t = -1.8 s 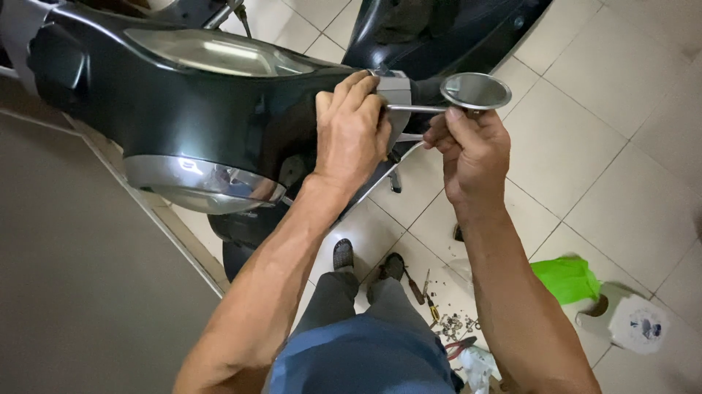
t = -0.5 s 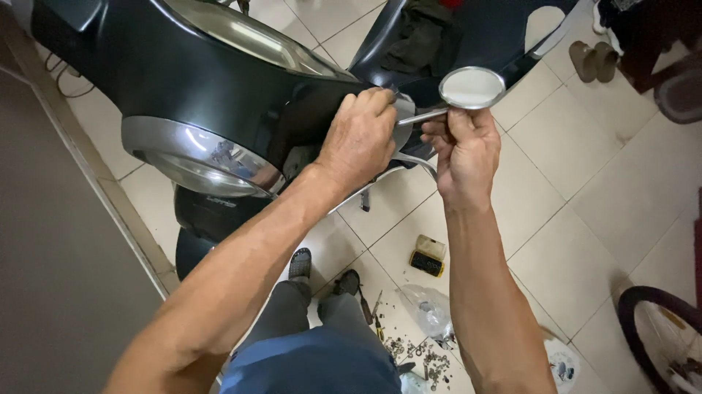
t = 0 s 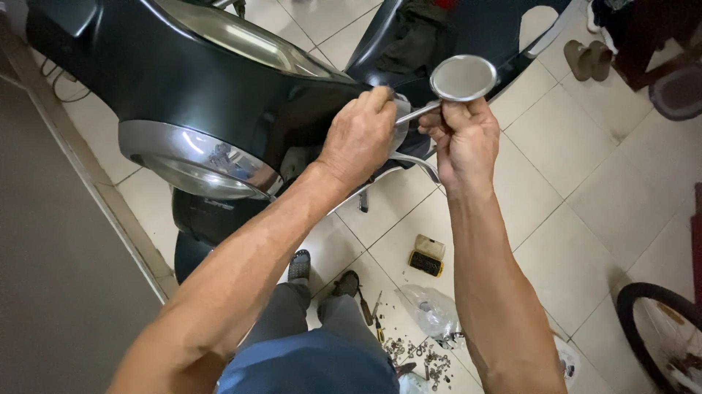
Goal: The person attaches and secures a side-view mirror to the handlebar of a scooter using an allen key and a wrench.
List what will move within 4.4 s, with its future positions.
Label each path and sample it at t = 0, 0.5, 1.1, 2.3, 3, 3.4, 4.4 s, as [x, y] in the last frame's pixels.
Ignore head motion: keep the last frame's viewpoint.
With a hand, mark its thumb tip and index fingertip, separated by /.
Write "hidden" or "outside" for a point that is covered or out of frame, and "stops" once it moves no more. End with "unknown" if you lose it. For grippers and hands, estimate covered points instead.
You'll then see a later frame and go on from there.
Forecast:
round chrome side-view mirror with stem: [461, 81] [465, 104] [469, 105] [434, 63] [430, 49] [428, 53] [429, 59]
left hand: [389, 117]/[390, 115] [388, 129]/[387, 116] [347, 251]/[348, 245] [383, 124]/[394, 114] [394, 134]/[402, 129] [392, 134]/[402, 123] [391, 134]/[400, 123]
right hand: [444, 99]/[449, 94] [432, 132]/[426, 148] [391, 135]/[398, 130] [389, 103]/[379, 106] [376, 101]/[374, 104] [372, 104]/[373, 106] [384, 104]/[380, 106]

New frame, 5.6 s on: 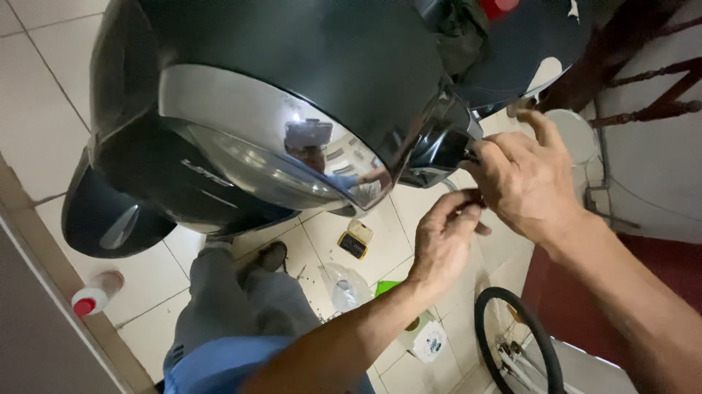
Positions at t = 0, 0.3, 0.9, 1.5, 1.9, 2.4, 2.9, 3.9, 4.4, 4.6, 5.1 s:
round chrome side-view mirror with stem: [566, 136] [565, 136] [571, 126] [587, 130] [576, 139] [568, 116] [572, 130] [580, 123] [573, 116] stops
left hand: [476, 210]/[483, 193] [463, 220]/[469, 209] [481, 157]/[481, 140] [489, 155]/[475, 166] [490, 152]/[476, 161] [459, 150]/[479, 137] [472, 147]/[475, 151] [489, 142]/[488, 151] [490, 143]/[489, 146] [482, 153]/[481, 148] [486, 145]/[488, 143]
right hand: [461, 154]/[481, 158] [465, 161]/[479, 161] [528, 151]/[507, 158] [495, 141]/[503, 148] [498, 150]/[499, 152] [505, 144]/[501, 142] [518, 148]/[515, 150] [540, 143]/[523, 151] [520, 147]/[509, 142] [516, 150]/[507, 142] [533, 142]/[519, 143]

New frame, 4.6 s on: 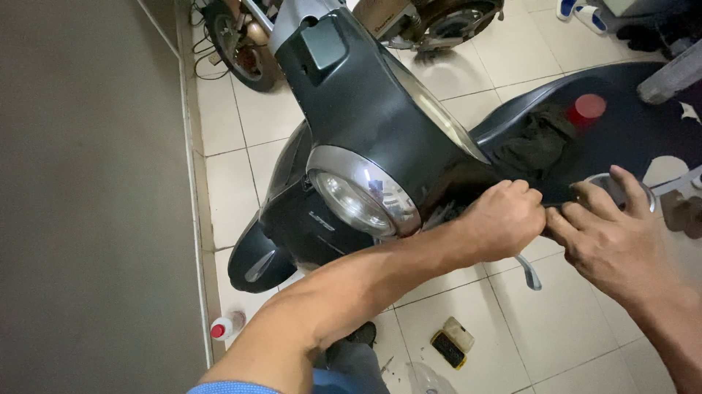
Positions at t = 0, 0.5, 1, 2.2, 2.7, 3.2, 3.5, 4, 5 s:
round chrome side-view mirror with stem: [615, 193] [615, 191] [614, 192] [626, 203] [633, 204] [631, 201] [633, 208] [637, 247] [555, 283]
left hand: [532, 222]/[534, 219] [535, 215]/[538, 214] [535, 217]/[532, 223] [518, 224]/[512, 214] [514, 223]/[516, 218] [520, 225]/[528, 212] [509, 227]/[526, 212] [521, 226]/[530, 212] [463, 299]/[464, 279]
right hand: [562, 219]/[551, 211] [571, 209]/[558, 210] [584, 210]/[563, 217] [582, 211]/[578, 226] [595, 212]/[586, 233] [590, 212]/[583, 230] [587, 215]/[585, 235] [559, 234]/[559, 241] [526, 240]/[520, 246]

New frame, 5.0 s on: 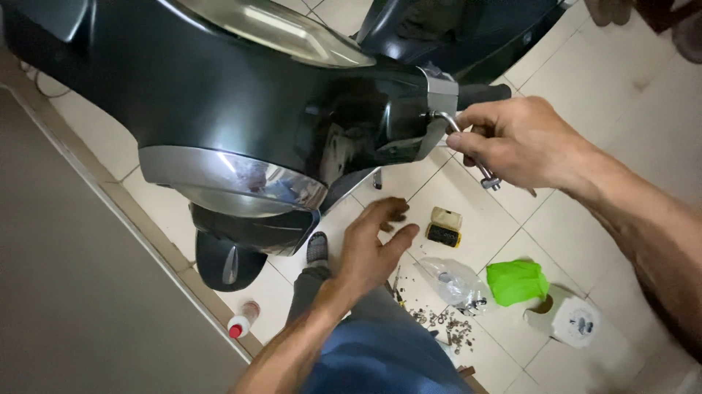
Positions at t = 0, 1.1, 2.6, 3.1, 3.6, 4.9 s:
round chrome side-view mirror with stem: [494, 173] [434, 165] [481, 193] [542, 68] [558, 62] [539, 76]
left hand: [413, 228]/[408, 205] [420, 255]/[439, 237] [417, 167]/[422, 146] [445, 123]/[442, 105] [502, 86]/[492, 82] [493, 121]/[476, 113]
right hand: [448, 140]/[446, 147] [424, 148]/[431, 130] [442, 176]/[451, 135] [504, 106]/[471, 106] [528, 81]/[525, 75] [440, 127]/[446, 118]

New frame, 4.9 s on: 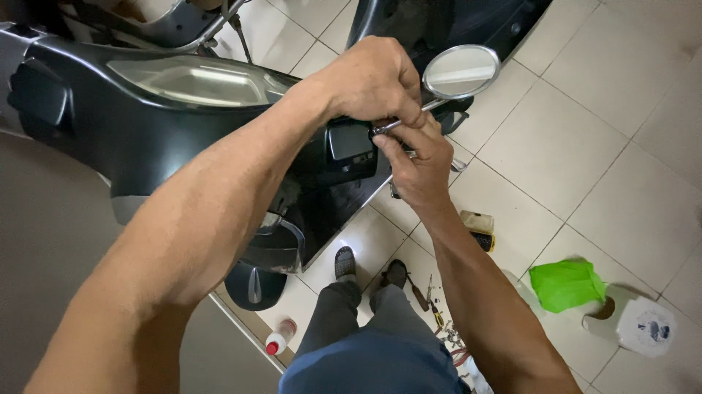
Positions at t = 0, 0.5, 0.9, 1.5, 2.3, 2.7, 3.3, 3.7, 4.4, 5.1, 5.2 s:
round chrome side-view mirror with stem: [457, 74] [455, 70] [455, 69] [456, 70] [452, 65] [450, 64] [455, 71] [457, 73] [455, 66] [456, 63] [452, 60]
left hand: [422, 124]/[404, 120] [416, 121]/[398, 118] [410, 121]/[395, 120] [410, 122]/[405, 121] [406, 120]/[393, 117] [405, 120]/[395, 119] [407, 125]/[411, 118] [398, 120]/[409, 118] [392, 118]/[402, 118] [412, 118]/[404, 114] [409, 114]/[401, 103]
right hand: [377, 137]/[381, 128] [379, 143]/[380, 132] [378, 137]/[376, 127] [378, 141]/[385, 139] [378, 139]/[375, 127] [374, 141]/[378, 133] [377, 141]/[382, 138] [375, 142]/[383, 138] [379, 140]/[387, 140] [386, 138]/[392, 141] [386, 138]/[399, 148]

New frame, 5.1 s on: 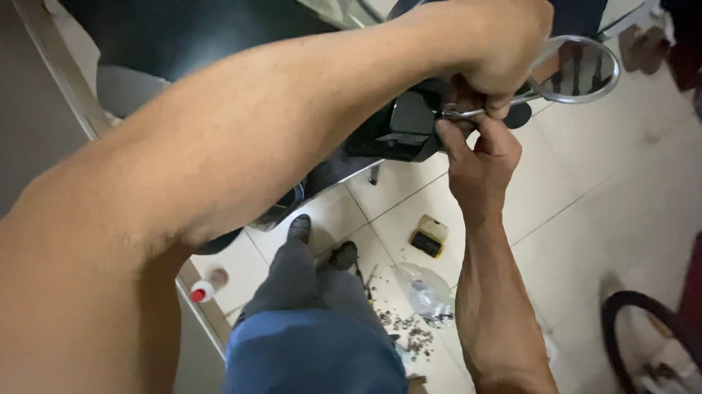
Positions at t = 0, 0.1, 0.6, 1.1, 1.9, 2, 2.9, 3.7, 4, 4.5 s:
round chrome side-view mirror with stem: [568, 72] [569, 68] [575, 71] [579, 69] [583, 71] [585, 74] [584, 77] [576, 72] [577, 73] [574, 80]
left hand: [487, 114]/[483, 107] [486, 108]/[485, 92] [498, 115]/[481, 106] [502, 116]/[512, 81] [507, 117]/[524, 80] [509, 116]/[528, 76] [504, 122]/[518, 84] [490, 115]/[494, 91] [487, 96]/[497, 90] [500, 87]/[505, 91]
right hand: [444, 124]/[450, 131] [445, 125]/[458, 141] [446, 124]/[459, 128] [445, 123]/[455, 133] [446, 126]/[456, 129] [446, 128]/[461, 145] [446, 126]/[456, 142] [446, 121]/[449, 109] [445, 119]/[448, 114] [443, 128]/[445, 115]

